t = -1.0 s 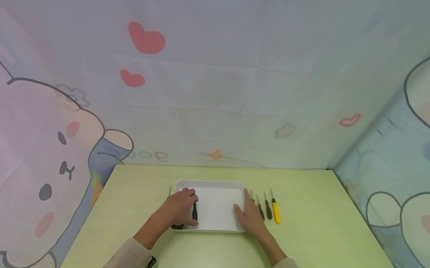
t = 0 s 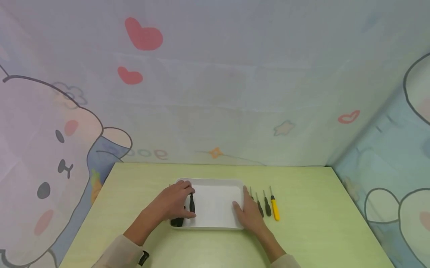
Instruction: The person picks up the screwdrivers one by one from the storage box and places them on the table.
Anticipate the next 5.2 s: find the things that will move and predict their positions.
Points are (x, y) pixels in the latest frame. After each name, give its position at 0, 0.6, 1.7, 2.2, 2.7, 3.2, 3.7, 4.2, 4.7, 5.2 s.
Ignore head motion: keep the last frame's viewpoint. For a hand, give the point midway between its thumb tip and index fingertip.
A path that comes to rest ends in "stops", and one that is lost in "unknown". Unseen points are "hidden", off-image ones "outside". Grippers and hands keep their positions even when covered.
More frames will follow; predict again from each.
short black screwdriver: (192, 203) (189, 199) (183, 192) (178, 191) (176, 190) (170, 190) (164, 191) (162, 193) (159, 197) (157, 199)
left hand: (194, 200) (192, 196) (186, 190) (181, 189) (179, 189) (175, 189) (170, 190) (167, 191) (164, 195) (163, 197)

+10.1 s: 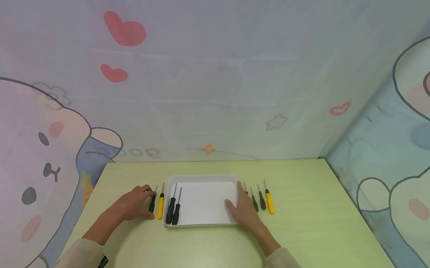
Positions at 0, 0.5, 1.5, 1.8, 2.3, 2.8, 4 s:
left hand: (158, 201) (157, 201) (159, 201) (157, 197) (160, 188) (165, 187) (174, 194)

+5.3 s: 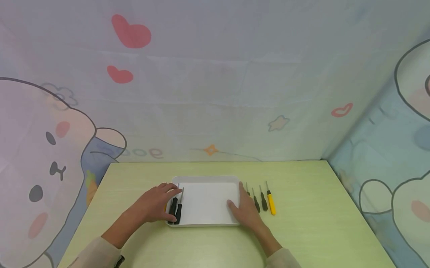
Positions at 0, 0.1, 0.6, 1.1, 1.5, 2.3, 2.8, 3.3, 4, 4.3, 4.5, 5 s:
long-shaft black screwdriver: (179, 208) (179, 208) (179, 208) (179, 208) (183, 208) (181, 207) (181, 207) (181, 207) (181, 206) (181, 205) (182, 203) (178, 197)

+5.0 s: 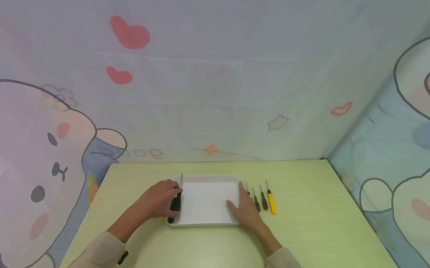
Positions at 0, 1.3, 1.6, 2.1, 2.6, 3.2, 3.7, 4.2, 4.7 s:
long-shaft black screwdriver: (179, 197) (170, 190) (168, 189) (165, 187) (161, 186) (155, 185) (150, 188) (147, 192) (148, 194)
left hand: (181, 198) (173, 192) (171, 191) (169, 190) (165, 188) (159, 187) (155, 191) (152, 193) (152, 196)

